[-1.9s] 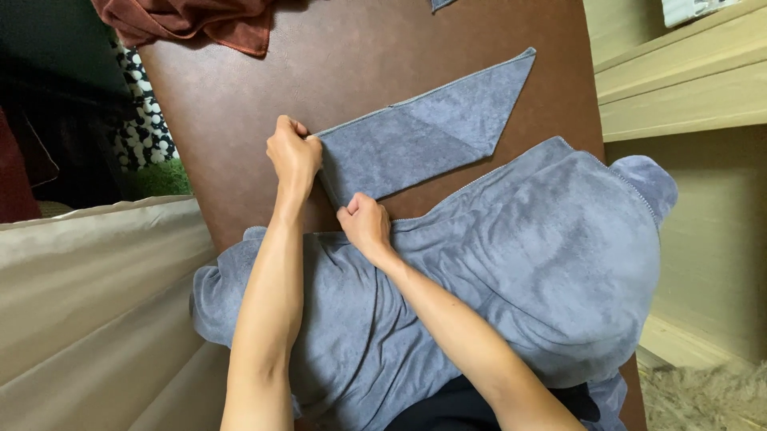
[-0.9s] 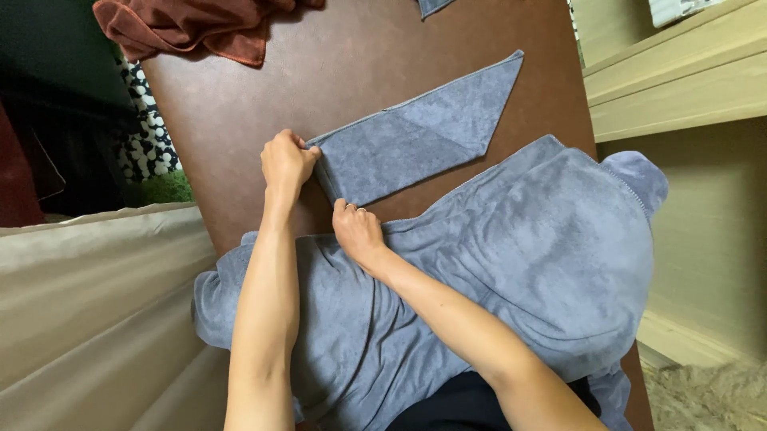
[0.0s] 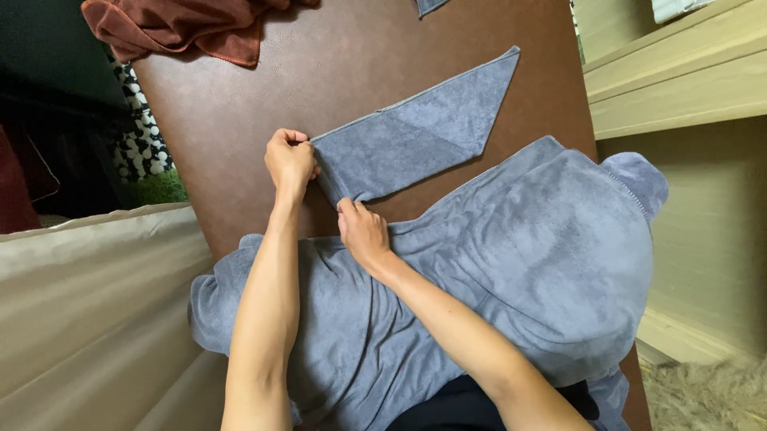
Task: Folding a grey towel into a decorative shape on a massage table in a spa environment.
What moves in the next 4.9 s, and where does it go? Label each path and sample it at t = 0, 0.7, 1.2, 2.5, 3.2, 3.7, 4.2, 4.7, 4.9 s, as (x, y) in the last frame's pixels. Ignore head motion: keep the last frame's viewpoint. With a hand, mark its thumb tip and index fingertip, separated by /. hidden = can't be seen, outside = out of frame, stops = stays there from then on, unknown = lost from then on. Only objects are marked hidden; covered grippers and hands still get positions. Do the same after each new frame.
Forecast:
small grey towel: (413, 135) (415, 136) (415, 135) (393, 144) (397, 145) (396, 143) (397, 140) stops
left hand: (307, 151)/(307, 144) (308, 148)/(305, 144) (312, 163)/(317, 154) (302, 208)/(311, 196) (316, 183)/(303, 179) (309, 181)/(302, 178) (314, 182)/(301, 193) (302, 172)/(299, 184) (303, 170)/(299, 182)
right hand: (342, 214)/(343, 213) (337, 209)/(339, 218) (345, 209)/(345, 203) (348, 237)/(355, 235) (349, 239)/(355, 241) (345, 234)/(343, 237) (341, 223)/(340, 230) (336, 218)/(333, 215) (341, 212)/(342, 214)

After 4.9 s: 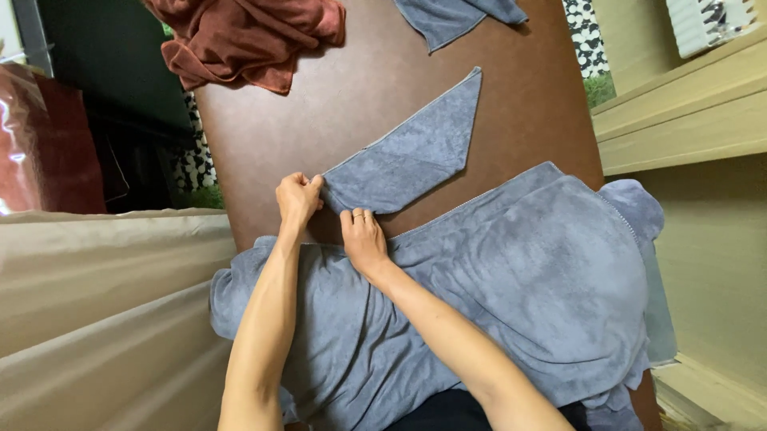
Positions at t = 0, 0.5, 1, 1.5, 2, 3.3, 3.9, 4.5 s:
small grey towel: (405, 156) (407, 158) (404, 160) (382, 157) (386, 154) (385, 145) (388, 137) (394, 132)
left hand: (319, 182)/(315, 193) (332, 185)/(321, 193) (346, 209)/(330, 208) (302, 178)/(288, 182) (320, 165)/(308, 176) (337, 156)/(317, 150) (341, 154)/(326, 150) (356, 147)/(339, 141)
right hand: (349, 221)/(350, 223) (355, 218)/(355, 214) (352, 232)/(352, 217) (451, 159)/(440, 152) (442, 140)/(455, 142) (446, 114)/(455, 102) (377, 183)/(364, 166) (376, 180)/(362, 155)

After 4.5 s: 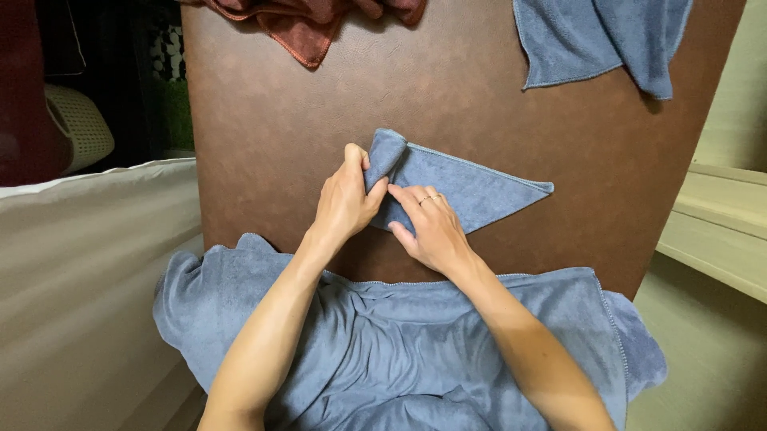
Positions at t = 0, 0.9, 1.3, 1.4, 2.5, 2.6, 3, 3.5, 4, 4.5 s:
small grey towel: (437, 180) (434, 179) (434, 178) (435, 177) (468, 201) (469, 200) (471, 181) (450, 158) (447, 168) (444, 166)
left hand: (384, 181)/(366, 167) (386, 185)/(368, 153) (392, 189)/(375, 180) (391, 189)/(374, 180) (407, 216)/(409, 183) (407, 215)/(411, 175) (416, 219)/(404, 156) (387, 176)/(372, 139) (399, 180)/(382, 142) (377, 191)/(384, 141)
right hand: (394, 225)/(388, 191) (396, 228)/(390, 187) (394, 229)/(391, 192) (394, 229)/(390, 191) (423, 195)/(397, 176) (420, 194)/(399, 177) (413, 194)/(420, 164) (396, 221)/(396, 182) (404, 217)/(414, 194) (411, 224)/(404, 202)

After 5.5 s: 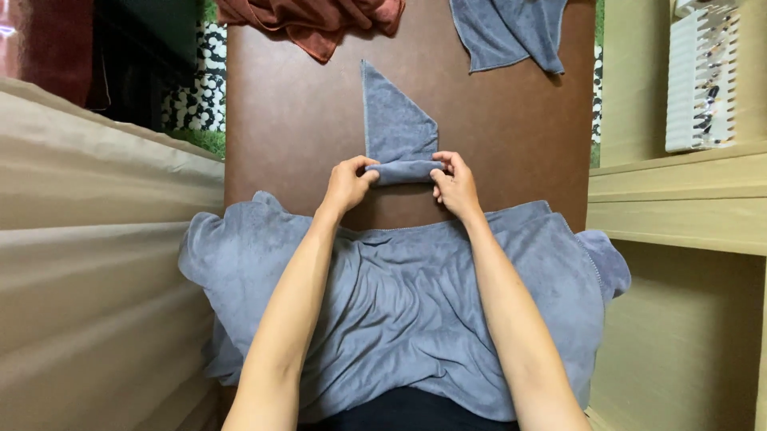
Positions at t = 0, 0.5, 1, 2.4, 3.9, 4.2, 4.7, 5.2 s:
small grey towel: (399, 141) (400, 148) (400, 144) (391, 124) (401, 166) (401, 147) (391, 143) (406, 181)
left hand: (377, 174)/(378, 165) (378, 171)/(377, 170) (393, 182)/(397, 167) (386, 76)/(376, 45) (405, 161)/(394, 158) (391, 129)/(385, 129) (386, 169)/(386, 131) (412, 196)/(401, 194)
right hand: (435, 171)/(434, 156) (433, 166)/(433, 165) (421, 185)/(416, 163) (381, 72)/(385, 38) (398, 187)/(406, 154) (393, 170)/(396, 134) (394, 139)/(388, 108) (414, 182)/(414, 164)

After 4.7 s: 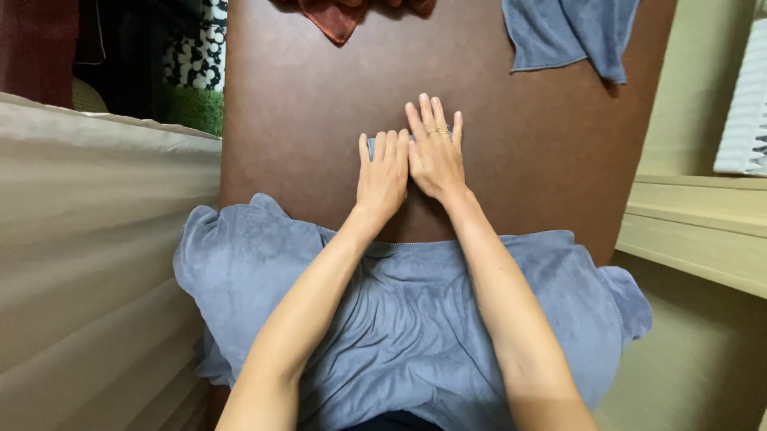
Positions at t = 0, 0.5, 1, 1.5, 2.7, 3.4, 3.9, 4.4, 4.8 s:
small grey towel: (407, 146) (419, 193) (469, 230) (467, 212) (410, 190) (435, 198) (444, 167) (437, 173) (436, 172)
left hand: (398, 173)/(403, 132) (425, 211)/(412, 204) (441, 266)/(440, 225) (427, 220)/(431, 202) (419, 188)/(419, 178) (435, 217)/(436, 174) (430, 200)/(421, 180) (422, 194)/(416, 179) (425, 202)/(415, 177)
right hand: (411, 142)/(408, 105) (428, 199)/(431, 175) (451, 216)/(451, 219) (459, 197)/(443, 206) (430, 211)/(431, 223) (451, 206)/(452, 200) (448, 203)/(444, 196) (433, 204)/(436, 193) (436, 197)/(435, 190)

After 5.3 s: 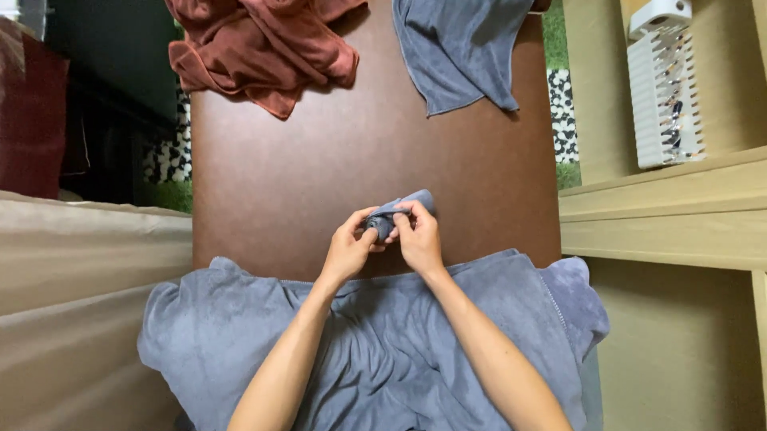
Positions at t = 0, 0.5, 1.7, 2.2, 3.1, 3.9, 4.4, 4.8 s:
small grey towel: (393, 213) (397, 218) (396, 218) (396, 216) (388, 216) (390, 218) (367, 221) (376, 213)
left hand: (376, 230)/(379, 208) (386, 242)/(380, 216) (384, 239)/(380, 222) (378, 238)/(375, 222) (379, 246)/(371, 229) (370, 238)/(372, 223) (338, 228)/(338, 227) (354, 220)/(351, 218)
right hand: (397, 214)/(393, 210) (398, 212)/(393, 209) (395, 215)/(389, 214) (387, 222)/(380, 221) (387, 229)/(384, 238) (384, 234)/(384, 241) (358, 254)/(368, 227) (360, 245)/(350, 230)

